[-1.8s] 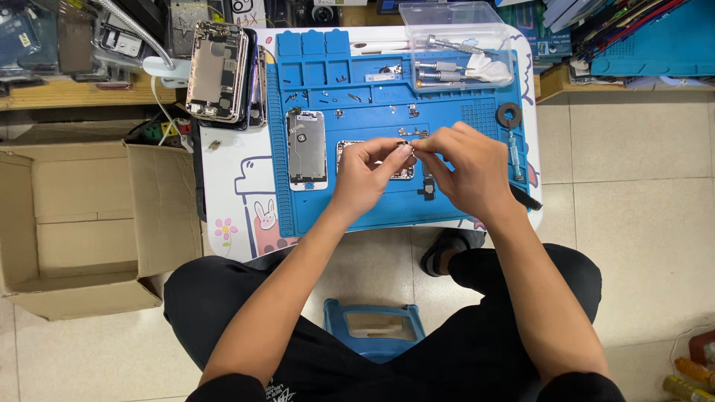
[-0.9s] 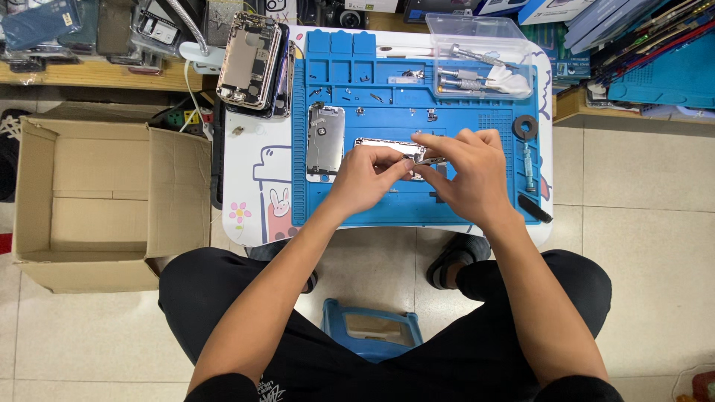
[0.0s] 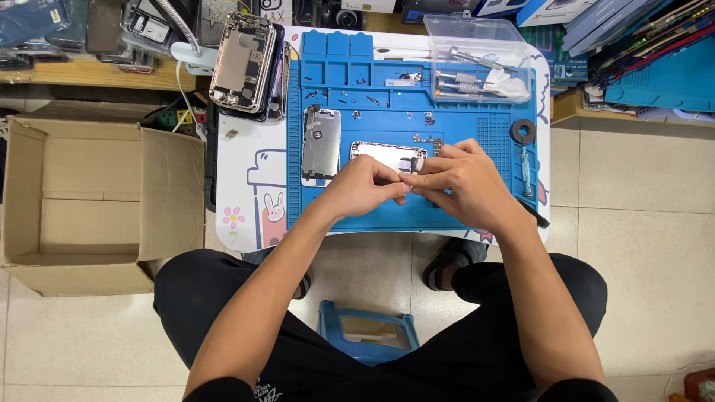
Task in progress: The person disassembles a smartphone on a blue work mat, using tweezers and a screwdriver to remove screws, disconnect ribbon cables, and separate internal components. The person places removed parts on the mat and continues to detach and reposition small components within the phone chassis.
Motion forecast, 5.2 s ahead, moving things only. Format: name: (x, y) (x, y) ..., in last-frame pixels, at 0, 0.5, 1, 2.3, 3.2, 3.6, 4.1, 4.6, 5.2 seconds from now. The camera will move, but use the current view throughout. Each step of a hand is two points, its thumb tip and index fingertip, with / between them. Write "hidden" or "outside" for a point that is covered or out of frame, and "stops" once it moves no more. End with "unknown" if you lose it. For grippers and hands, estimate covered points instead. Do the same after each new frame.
tiny silver and black phone module: hidden hidden hidden (398, 164) (398, 162) (398, 162) (402, 152) (407, 151) (415, 152)
left hand: (402, 191)/(406, 198) (401, 187)/(409, 193) (400, 185)/(408, 191) (394, 175)/(402, 173) (401, 165)/(408, 163) (395, 170)/(403, 172) (398, 153)/(407, 152) (402, 149)/(408, 154) (414, 154)/(420, 151)
right hand: (412, 187)/(406, 186) (413, 182)/(407, 182) (411, 180)/(405, 178) (407, 169)/(400, 164) (407, 167)/(397, 158) (407, 169)/(401, 161) (414, 160)/(421, 158) (420, 157)/(418, 157) (423, 160)/(415, 160)

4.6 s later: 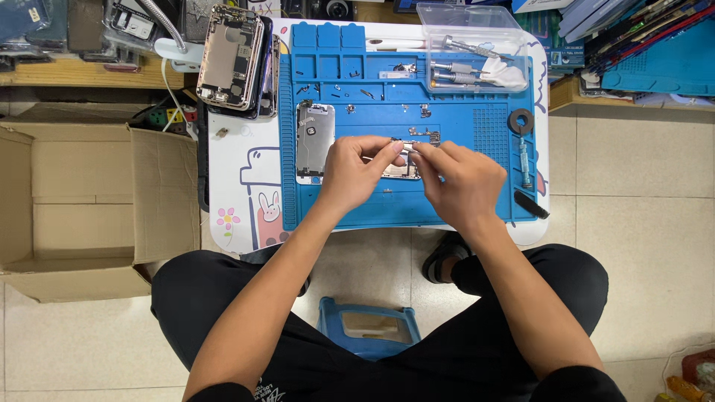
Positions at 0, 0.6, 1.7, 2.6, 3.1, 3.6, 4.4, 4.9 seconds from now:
curved metal tweezers: (422, 155) (432, 156) (429, 161) (419, 148) (426, 146) (448, 129) (472, 117) (465, 120)
tiny silver and black phone module: (404, 145) (412, 146) (405, 149) (399, 139) (396, 137) (403, 134) (358, 106) (337, 92)
left hand: (399, 143)/(405, 148) (412, 148)/(418, 145) (406, 143)/(412, 147) (398, 132)/(404, 134) (392, 132)/(411, 139) (395, 131)/(416, 137) (336, 79)/(330, 75) (334, 83)/(330, 81)
right hand: (418, 151)/(416, 151) (421, 154)/(412, 154) (413, 153)/(410, 167) (415, 147)/(421, 152) (427, 146)/(431, 148) (445, 130)/(442, 123) (470, 121)/(466, 112) (463, 124)/(459, 115)

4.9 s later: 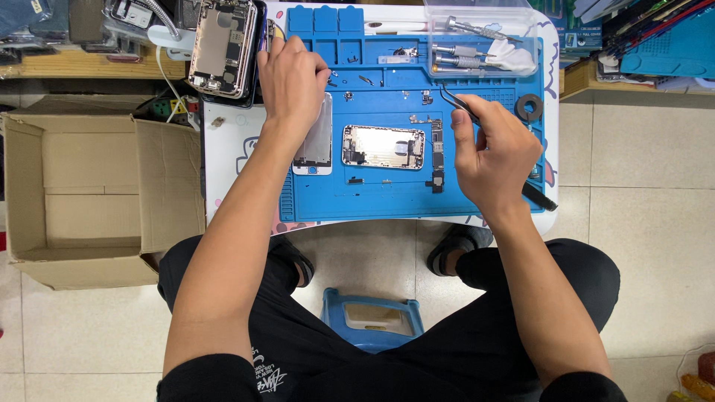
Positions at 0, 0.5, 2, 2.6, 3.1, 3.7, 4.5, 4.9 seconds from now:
open gold phone chassis: (383, 147) (383, 147) (392, 150) (395, 104) (400, 133) (408, 145) (408, 149) (409, 152)
curved metal tweezers: (460, 105) (475, 100) (431, 128) (488, 125) (472, 113) (431, 121) (428, 126) (430, 128)
black and gold flex cable assembly: (354, 155) (354, 155) hidden (363, 85) (373, 105) (390, 111) stops
left hand: (330, 70)/(326, 67) (370, 93)/(362, 87) (390, 162)/(405, 124) (384, 115)/(352, 67) (375, 120)/(369, 79) (397, 131)/(401, 85) (402, 128)/(402, 87) (406, 128)/(404, 88)
right hand: (458, 109)/(455, 100) (471, 107)/(471, 88) (426, 139)/(430, 138) (446, 119)/(477, 145) (475, 111)/(457, 104) (421, 122)/(420, 110) (420, 122)/(417, 115) (417, 123)/(416, 118)

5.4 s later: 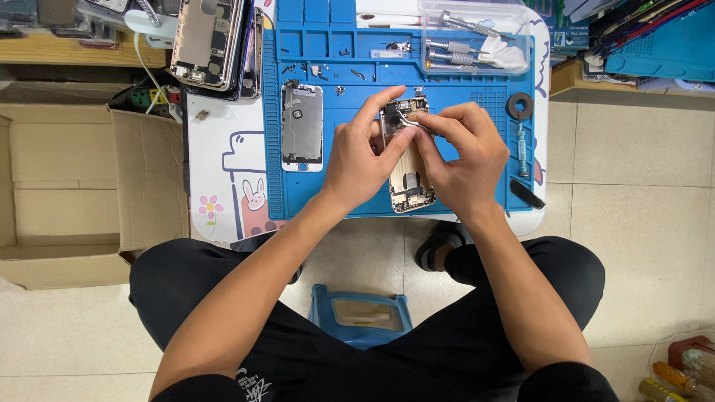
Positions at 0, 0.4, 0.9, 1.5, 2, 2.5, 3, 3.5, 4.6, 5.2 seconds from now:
open gold phone chassis: (408, 154) (408, 150) (406, 151) (404, 142) (383, 122) (380, 129) (382, 136) (376, 141) stops
curved metal tweezers: (422, 127) (416, 123) (421, 117) (450, 108) (452, 108) (465, 101) (475, 99) (472, 100) (472, 100) (441, 114)
black and gold flex cable assembly: (393, 115) (396, 111) (409, 106) (440, 93) (441, 92) (454, 90) (466, 89) (461, 88) (462, 88) (426, 100)
left hand: (410, 131)/(406, 86) (413, 130)/(405, 83) (407, 128)/(404, 86) (402, 119)/(388, 90) (383, 97)/(386, 94) (401, 107)/(407, 95) (403, 121)/(407, 118) (400, 122)/(392, 124) (395, 117)/(387, 126) (410, 114)/(412, 95)
right hand: (416, 121)/(415, 117) (423, 120)/(418, 117) (425, 118)/(423, 115) (456, 101)/(442, 104) (458, 101)/(442, 108) (471, 103)/(456, 108) (484, 97)/(467, 100) (480, 98)/(463, 103) (478, 102)/(464, 105) (445, 112)/(433, 116)

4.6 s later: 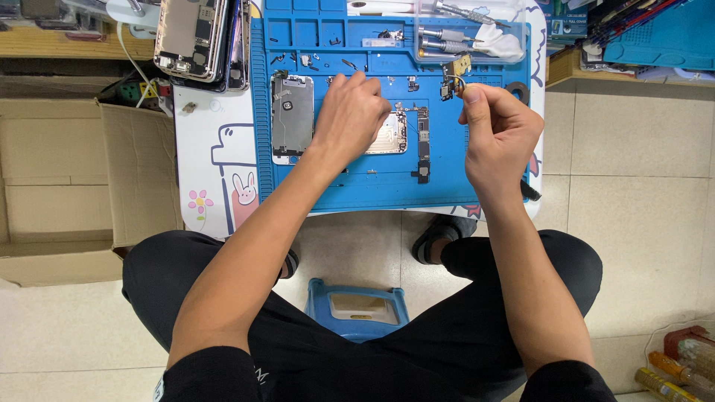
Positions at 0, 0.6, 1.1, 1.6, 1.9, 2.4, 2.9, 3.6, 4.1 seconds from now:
curved metal tweezers: (464, 88) (432, 103) (399, 107) (425, 93) (423, 125) (420, 124) (415, 116) (416, 116) (422, 114)
black and gold flex cable assembly: (454, 76) (417, 89) (385, 94) (369, 86) (378, 90) (384, 91) (394, 105) (395, 109) (398, 110)
left hand: (387, 108)/(380, 117) (400, 103)/(403, 83) (390, 110)/(381, 91) (371, 90)/(378, 74) (380, 98)/(383, 86) (384, 104)/(386, 95) (394, 110)/(399, 98) (396, 112)/(400, 105) (400, 115)/(404, 106)
right hand: (470, 90)/(456, 93) (436, 100)/(424, 106) (401, 102)/(390, 109) (430, 90)/(416, 86) (407, 108)/(400, 107) (407, 110)/(401, 109) (410, 108)/(403, 114) (414, 111)/(405, 118) (419, 113)/(412, 117)

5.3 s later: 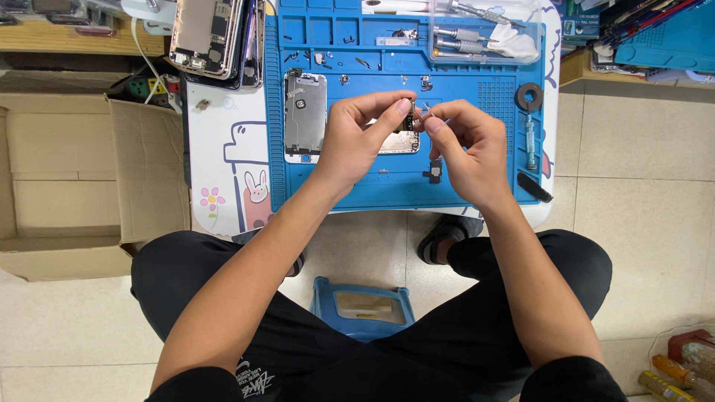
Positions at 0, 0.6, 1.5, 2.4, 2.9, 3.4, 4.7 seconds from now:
right hand: (429, 118)/(419, 121) (423, 126)/(416, 127) (426, 122)/(417, 116) (426, 124)/(415, 113) (425, 133)/(415, 119) (425, 134)/(415, 123) (436, 132)/(419, 111)

